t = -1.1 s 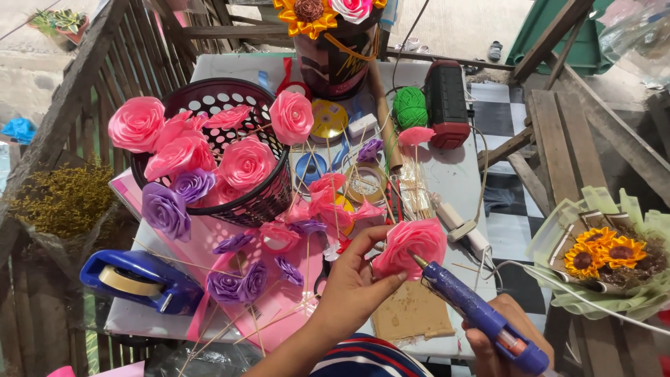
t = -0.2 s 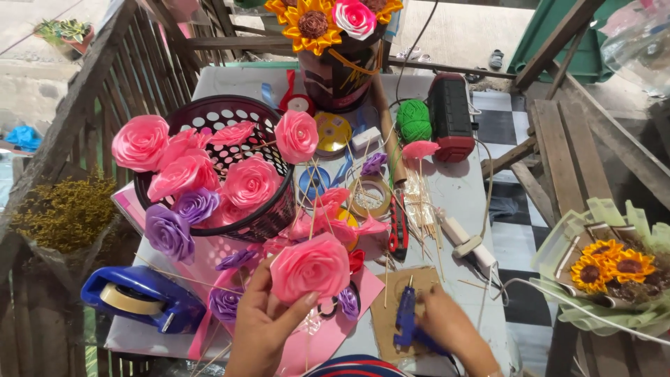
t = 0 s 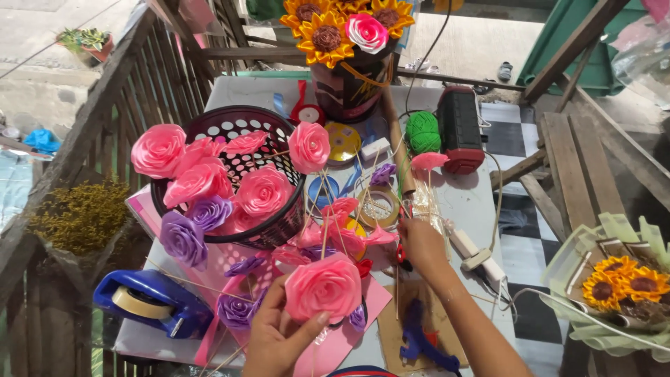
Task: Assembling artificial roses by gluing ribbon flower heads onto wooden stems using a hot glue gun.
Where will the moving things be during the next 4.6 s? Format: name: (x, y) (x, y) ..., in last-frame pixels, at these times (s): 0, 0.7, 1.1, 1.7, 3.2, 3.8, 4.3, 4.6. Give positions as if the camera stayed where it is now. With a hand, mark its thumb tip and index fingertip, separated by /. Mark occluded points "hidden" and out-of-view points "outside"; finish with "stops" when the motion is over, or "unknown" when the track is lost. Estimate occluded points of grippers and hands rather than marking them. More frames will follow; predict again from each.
pink ribbon rose on a stem: (323, 288) (343, 298) (362, 292) (393, 297) (385, 292) (381, 284) (325, 273) (359, 250)
small white pearl bead: hidden hidden (425, 258) (414, 311) hidden hidden hidden hidden
left hand: (327, 318)/(307, 273) (342, 323)/(326, 284) (361, 320)/(345, 280) (392, 322)/(384, 275) (369, 287)/(374, 276) (366, 288)/(362, 278) (307, 266)/(316, 244) (352, 253)/(354, 243)
right hand: (404, 233)/(404, 238) (381, 201)/(383, 201) (423, 263)/(423, 251) (418, 324)/(418, 303) (399, 300)/(421, 264) (381, 298)/(385, 284) (443, 269)/(440, 259) (439, 273)/(434, 266)

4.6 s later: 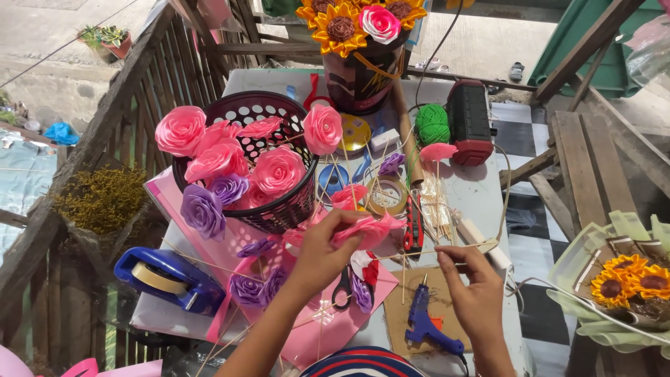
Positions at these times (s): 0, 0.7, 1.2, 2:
blue hot glue gun: (422, 322) (422, 322) (424, 318) (533, 324)
pink ribbon rose on a stem: (365, 230) (351, 221) stops
pink ribbon rose on a stem: (181, 131) (181, 131) (78, 72) (410, 250)
left hand: (358, 234)/(360, 225) (161, 122)/(140, 115) (59, 96)/(53, 70) (398, 265)/(383, 243)
right hand: (443, 256)/(437, 250) (461, 325)/(472, 300) (435, 348)/(443, 310) outside/(506, 351)

